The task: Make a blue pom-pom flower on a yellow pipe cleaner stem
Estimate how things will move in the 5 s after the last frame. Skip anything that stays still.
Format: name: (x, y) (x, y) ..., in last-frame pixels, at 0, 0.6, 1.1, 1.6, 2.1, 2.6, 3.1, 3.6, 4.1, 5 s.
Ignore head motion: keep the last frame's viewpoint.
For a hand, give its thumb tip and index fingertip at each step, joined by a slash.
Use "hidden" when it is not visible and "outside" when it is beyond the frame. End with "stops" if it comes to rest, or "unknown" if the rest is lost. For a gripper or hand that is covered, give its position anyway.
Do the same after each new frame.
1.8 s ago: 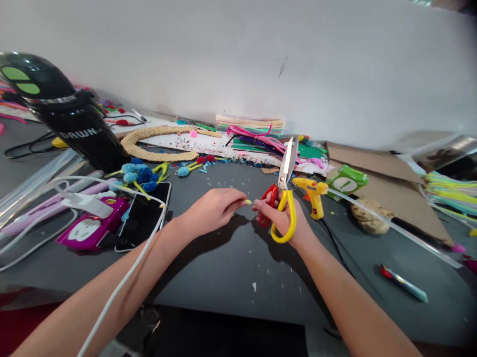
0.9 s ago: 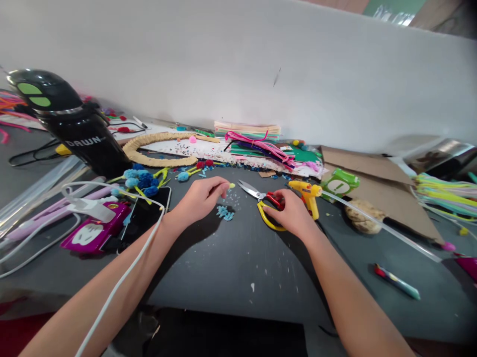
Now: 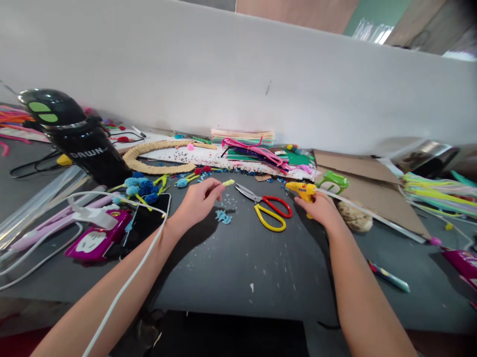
yellow hot glue gun: (304, 191) (304, 189) (293, 188) (280, 202) (279, 204) stops
yellow pipe cleaner stem: (227, 183) (230, 186) (231, 184) (236, 185) (238, 188) (238, 188) (238, 188) (238, 187) (238, 187) (234, 183)
left hand: (225, 188)/(223, 195) (227, 190)/(224, 199) (227, 189)/(228, 194) (232, 192)/(230, 197) (233, 193)/(232, 198) (233, 193)/(232, 199) (234, 193)/(232, 199) (233, 193)/(231, 199) (233, 193)/(232, 199) (230, 189)/(228, 196)
right hand: (296, 198)/(303, 200) (295, 196)/(297, 199) (284, 196)/(279, 197) (264, 206)/(266, 212) (263, 208)/(264, 214) (263, 208)/(267, 216) (263, 209)/(269, 218) (263, 209)/(268, 218) (262, 209)/(269, 217) (262, 209)/(261, 208)

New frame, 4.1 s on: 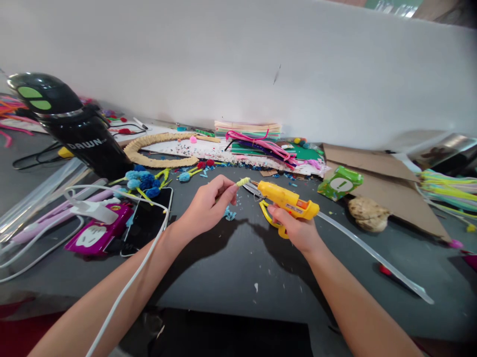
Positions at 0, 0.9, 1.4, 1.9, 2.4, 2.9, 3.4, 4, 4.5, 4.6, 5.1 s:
yellow hot glue gun: (288, 201) (284, 201) (310, 191) stops
yellow pipe cleaner stem: (243, 182) (238, 177) (235, 174) (235, 175) (235, 175) (234, 175) (236, 181) (236, 187) (237, 190) (237, 189) (241, 191)
left hand: (238, 189)/(236, 195) (234, 184)/(231, 192) (230, 180)/(229, 187) (230, 181)/(228, 189) (230, 181)/(228, 188) (229, 181)/(229, 188) (241, 188)/(236, 192) (249, 198)/(242, 206) (249, 200)/(242, 210) stops
right hand: (268, 206)/(275, 215) (268, 206)/(267, 205) (298, 196)/(303, 194) (305, 208)/(321, 209) (281, 228)/(287, 233) (239, 216)/(237, 217) (250, 201)/(249, 205) (251, 202)/(250, 204) (251, 208)/(255, 208) (251, 208)/(252, 206) (254, 203)/(253, 207)

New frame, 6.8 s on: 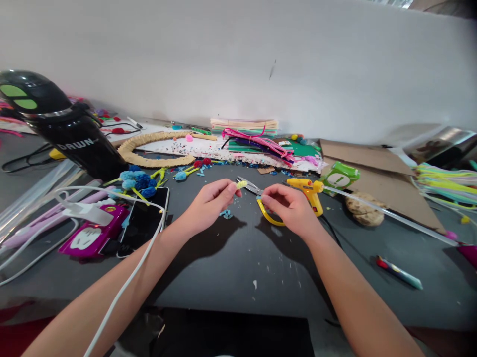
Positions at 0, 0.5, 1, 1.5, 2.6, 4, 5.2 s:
yellow pipe cleaner stem: (241, 185) (247, 193) (249, 195) (248, 198) (248, 202) (233, 185) (243, 188)
left hand: (237, 186)/(239, 198) (244, 195)/(243, 204) (245, 197)/(244, 206) (245, 199)/(244, 207) (243, 201)/(242, 210) (232, 182)/(231, 197) (242, 190)/(241, 203)
right hand: (263, 199)/(263, 202) (262, 194)/(260, 198) (258, 195)/(257, 199) (258, 197)/(256, 200) (258, 201)/(256, 207) (234, 215)/(234, 217) (247, 205)/(248, 203)

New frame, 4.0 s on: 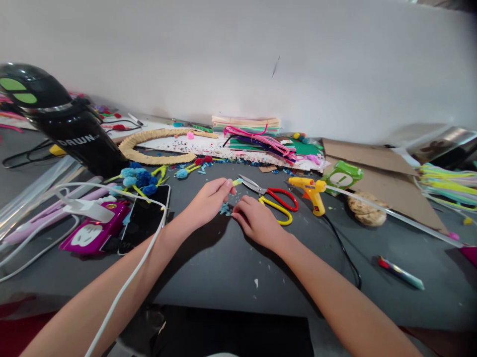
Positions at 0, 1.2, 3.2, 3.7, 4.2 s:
yellow hot glue gun: (311, 189) (311, 189) hidden (296, 188) (282, 194)
yellow pipe cleaner stem: (235, 183) (245, 187) (240, 184) stops
left hand: (234, 181)/(233, 195) (245, 188)/(243, 201) (241, 186)/(233, 198) (237, 180)/(230, 195) (238, 180)/(230, 195)
right hand: (236, 213)/(236, 215) (249, 204)/(250, 201) unknown

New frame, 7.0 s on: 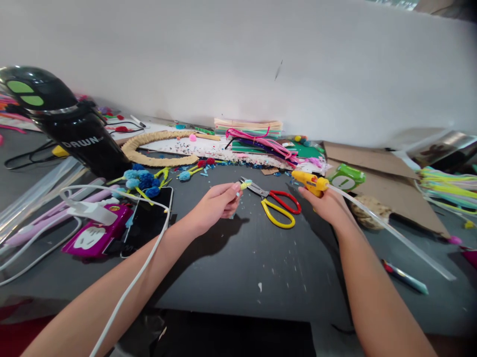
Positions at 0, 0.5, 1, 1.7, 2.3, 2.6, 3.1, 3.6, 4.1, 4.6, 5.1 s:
yellow pipe cleaner stem: (244, 185) (243, 185) (245, 185) (254, 192) (255, 196) (255, 197) (255, 198) (256, 198) (258, 203) stops
left hand: (244, 185)/(235, 200) (242, 185)/(235, 199) (245, 186)/(236, 201) (253, 194)/(246, 209) (252, 194)/(250, 211) (254, 195)/(249, 212) (253, 196)/(246, 214) (254, 196)/(245, 213) stops
right hand: (298, 190)/(302, 189) (301, 202)/(315, 203) (275, 224)/(278, 224) (256, 205)/(255, 208) (267, 199)/(265, 202) (268, 198)/(266, 202) (267, 199)/(266, 202) (270, 198)/(269, 198) (266, 202)/(263, 200) (270, 197)/(265, 199) (269, 201)/(265, 201)

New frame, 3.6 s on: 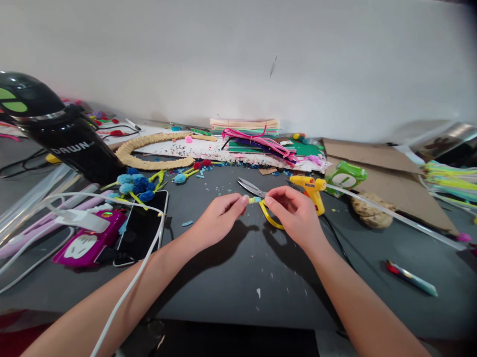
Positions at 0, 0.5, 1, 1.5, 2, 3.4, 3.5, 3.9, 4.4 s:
yellow pipe cleaner stem: (252, 200) (254, 206) (252, 206) (253, 208) (249, 207) (250, 209) (250, 209) (238, 193) (238, 193)
small blue pipe cleaner snippet: (257, 200) (258, 204) (258, 205) (258, 206) (255, 205) (254, 208) (254, 208) (243, 192) (243, 191)
left hand: (249, 198)/(241, 216) (252, 202)/(240, 219) (250, 199)/(239, 218) (250, 200)/(237, 218) (250, 200)/(233, 217) (250, 201)/(233, 218) (250, 201)/(234, 218) (239, 190)/(232, 207) (237, 191)/(232, 204)
right hand: (266, 200)/(266, 200) (262, 205)/(259, 202) (267, 199)/(262, 201) (266, 203)/(262, 203) (263, 218)/(258, 203) (259, 213)/(257, 207) (259, 213)/(257, 208) (272, 225)/(284, 239) (311, 208)/(331, 218)

